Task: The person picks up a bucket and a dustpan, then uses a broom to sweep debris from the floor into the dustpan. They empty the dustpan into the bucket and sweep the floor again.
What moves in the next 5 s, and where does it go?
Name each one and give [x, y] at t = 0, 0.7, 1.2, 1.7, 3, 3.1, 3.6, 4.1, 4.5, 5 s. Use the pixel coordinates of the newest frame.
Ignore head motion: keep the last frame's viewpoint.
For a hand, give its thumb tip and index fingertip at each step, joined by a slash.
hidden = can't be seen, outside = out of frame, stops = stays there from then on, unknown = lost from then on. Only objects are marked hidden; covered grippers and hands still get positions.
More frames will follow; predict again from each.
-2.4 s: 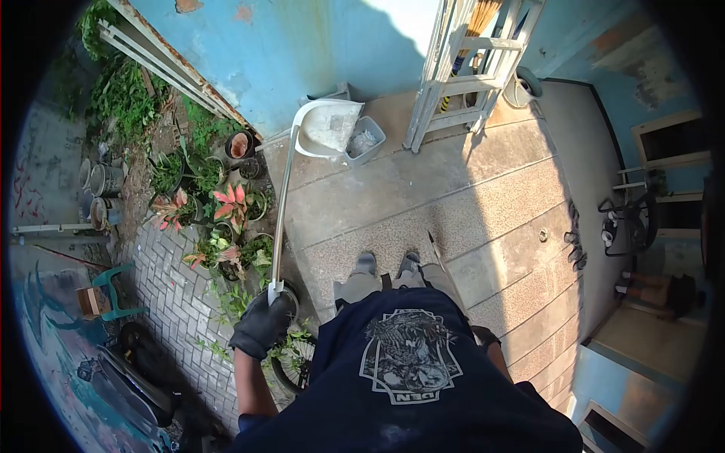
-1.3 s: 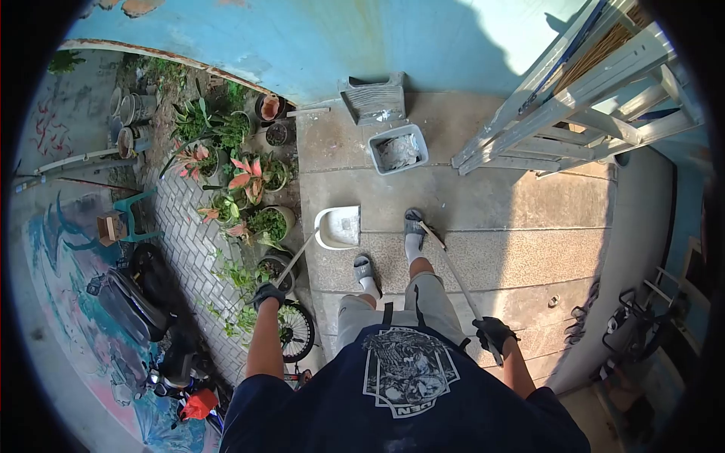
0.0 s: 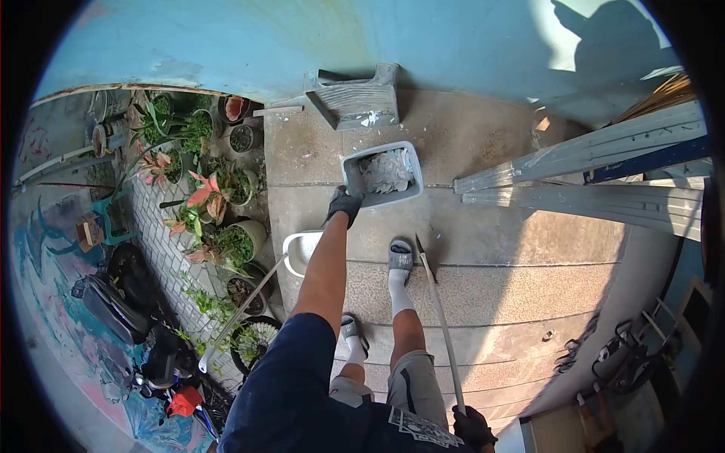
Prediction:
broom with black bristles: [425, 260] [422, 266] [416, 279] [406, 279] [434, 257] [432, 258] [431, 260] [439, 262] [447, 290] [466, 386]
gray rectangular bucket: [383, 174] [386, 175] [357, 249] [348, 280] stops
gray paint roller tray: [353, 99] [353, 99] [353, 99] [353, 99] [360, 157] [357, 157] [346, 157] [354, 163] [372, 201] [453, 376]
left hand: [363, 195]/[345, 188] [365, 206]/[362, 200] [347, 282]/[346, 277] [341, 301]/[336, 300] [350, 198]/[351, 192] [350, 200]/[352, 193] [350, 203]/[343, 204] [344, 199]/[348, 196] [364, 200]/[364, 189] [440, 389]/[442, 387]
right hand: [455, 410]/[453, 413] [451, 406]/[445, 405] [431, 421]/[432, 414] [436, 417]/[435, 411] [458, 401]/[451, 399] [458, 403]/[450, 398] [448, 404]/[442, 402] [444, 405]/[440, 408] [434, 417]/[433, 421] [392, 451]/[388, 447]

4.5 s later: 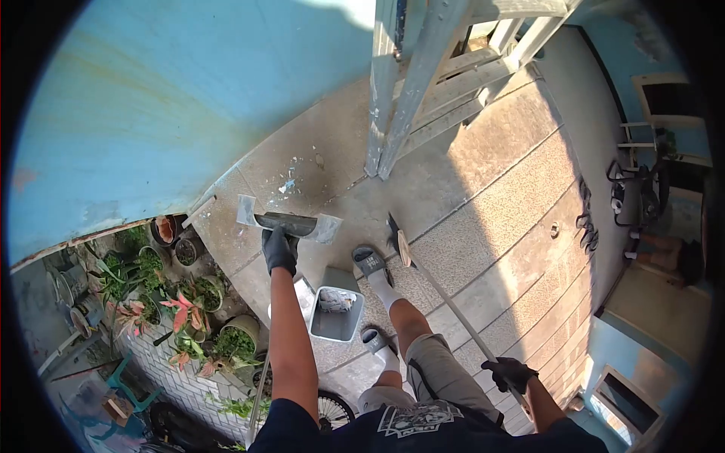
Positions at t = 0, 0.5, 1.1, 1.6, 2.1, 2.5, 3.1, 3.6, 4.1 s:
white long-handled dustpan: [304, 299] [304, 299] [304, 299] [304, 299] [304, 299] [304, 299] [304, 299] [292, 315] [292, 314]
broom with black bristles: [404, 249] [498, 318] [533, 281] [535, 256] [531, 253] [487, 264] [312, 318] [173, 277] [207, 261]
gray paint roller tray: [289, 222] [463, 318] [449, 166] [437, 130] [446, 134] [441, 142] stops
left hand: [280, 225]/[276, 217] [452, 332]/[451, 328] [460, 171]/[458, 174] [431, 138]/[432, 137] [433, 132]/[435, 137] [472, 171]/[467, 172] outside [238, 442]/[236, 441] [231, 440]/[228, 447]
right hand: [486, 365]/[490, 371] [486, 426]/[480, 425] [553, 374]/[544, 376] [581, 338]/[571, 341] [579, 337]/[570, 341] [572, 353]/[566, 352] [509, 390]/[504, 377] [250, 250]/[259, 242] [360, 248]/[367, 231]

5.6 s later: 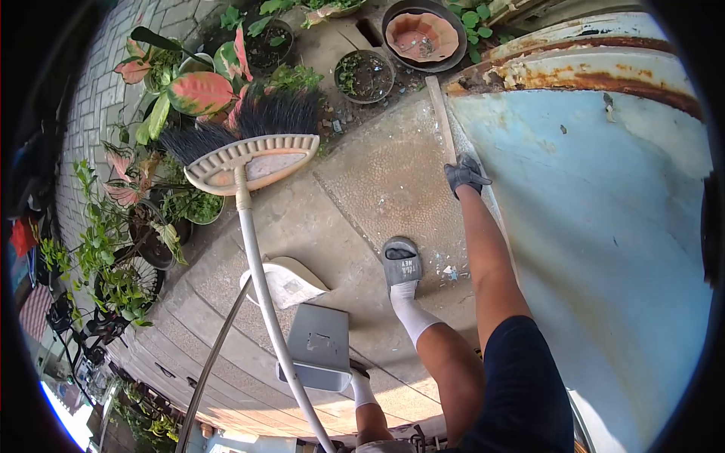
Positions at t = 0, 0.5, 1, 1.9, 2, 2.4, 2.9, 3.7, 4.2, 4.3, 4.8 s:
broom with black bristles: [249, 164] [211, 150] [112, 248] [456, 385] [461, 366] [479, 437] [464, 394] [490, 445] [519, 386] [520, 409] [499, 404]
flat wooden stick: [443, 122] [457, 52] hidden hidden hidden hidden hidden hidden hidden hidden hidden
left hand: [343, 448]/[339, 445] outside outside outside outside outside outside outside outside outside outside
right hand: [448, 164]/[460, 157] [449, 104]/[443, 102] [367, 349]/[365, 317] [450, 420]/[456, 407] [449, 419]/[454, 407] outside outside/[451, 449] outside [452, 441]/[450, 431] outside/[448, 450] outside/[422, 451]

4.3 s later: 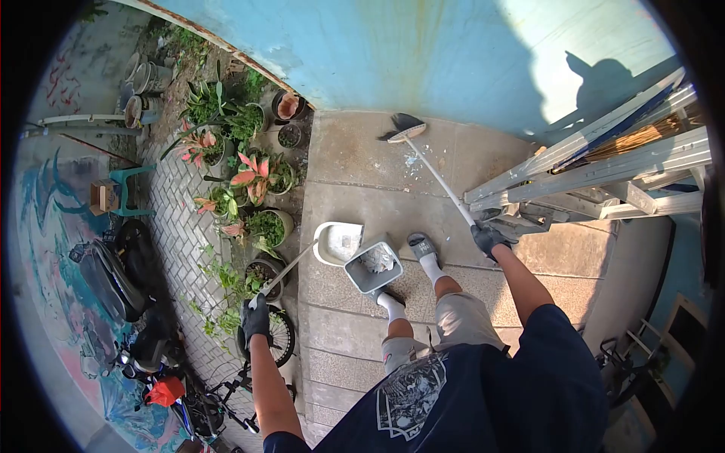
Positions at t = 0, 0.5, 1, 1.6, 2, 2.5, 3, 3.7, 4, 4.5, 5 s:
white long-handled dustpan: [336, 243] [336, 242] [334, 243] [334, 243] [301, 227] [302, 194] [333, 158] stops
broom with black bristles: [406, 134] [412, 150] [444, 144] [430, 152] [413, 201] [457, 154] [412, 181] [330, 147] [396, 152] [351, 145] [325, 138]
left hand: [262, 296]/[258, 303] [261, 296]/[260, 303] [259, 291]/[255, 299] [253, 299]/[247, 297] [218, 300]/[212, 299] [213, 246]/[209, 248] [246, 161]/[241, 163] [259, 134]/[255, 138] [259, 135]/[255, 136] [265, 135]/[263, 136] [259, 136]/[258, 139]
right hand: [474, 226]/[473, 225] [466, 252]/[466, 251] [425, 236]/[426, 237] [429, 251]/[434, 245] [427, 323]/[430, 320] [466, 285]/[477, 278] [381, 277]/[395, 270] [314, 273]/[314, 270] [358, 262]/[374, 258] [319, 276]/[322, 269] [312, 273]/[316, 266]

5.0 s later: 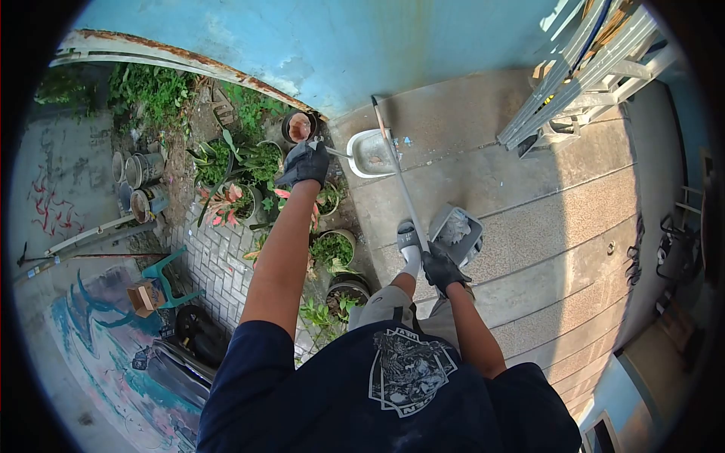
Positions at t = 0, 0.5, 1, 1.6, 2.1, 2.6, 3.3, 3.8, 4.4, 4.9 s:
white long-handled dustpan: [370, 153] [368, 157] [370, 160] [362, 185] [359, 185] [362, 190] [360, 192] [363, 202] [359, 201] [356, 202]
broom with black bristles: [381, 122] [378, 131] [387, 140] [416, 129] [370, 148] [381, 145] [364, 159] [377, 137] [377, 126] [346, 151]
left hand: [319, 141]/[315, 147] [323, 148]/[316, 156] [325, 154]/[319, 160] [301, 204]/[296, 213] [303, 195]/[297, 205] [300, 222]/[297, 232] [304, 210]/[300, 221] [300, 239]/[297, 248] [302, 227]/[298, 234] [294, 233]/[296, 244]
right hand: [427, 254]/[424, 247] [421, 246]/[417, 238] [423, 246]/[421, 239] [448, 222]/[451, 215] [432, 266]/[428, 267] [439, 241]/[440, 235] [426, 256]/[423, 255] [434, 232]/[436, 224] [433, 240]/[436, 228] [436, 265]/[434, 255]

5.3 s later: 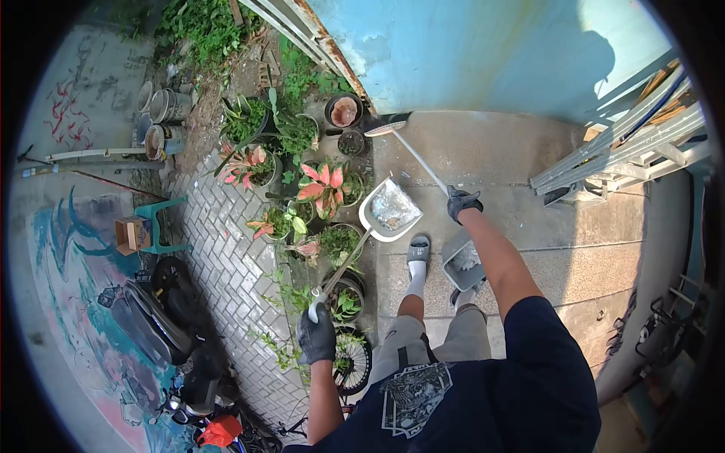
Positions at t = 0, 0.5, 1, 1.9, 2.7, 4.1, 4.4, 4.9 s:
white long-handled dustpan: [389, 211] [360, 233] [373, 245] [412, 300] [423, 302] [435, 290] [430, 294] [427, 297]
broom with black bristles: [386, 128] [410, 173] [399, 163] [443, 232] [442, 258] [492, 212] [468, 213] [486, 202]
left hand: [321, 305]/[318, 309] [310, 331]/[309, 335] [320, 347]/[317, 351] [379, 406]/[375, 403] [377, 385]/[371, 385] [376, 374]/[369, 374] [375, 379]/[367, 379] [373, 384]/[367, 384]
right hand: [449, 190]/[452, 195] [514, 262]/[514, 246] [483, 226]/[485, 225] [537, 274]/[532, 264] [522, 311]/[518, 304] [502, 298]/[496, 298] [500, 308]/[493, 305] [493, 292]/[487, 295]

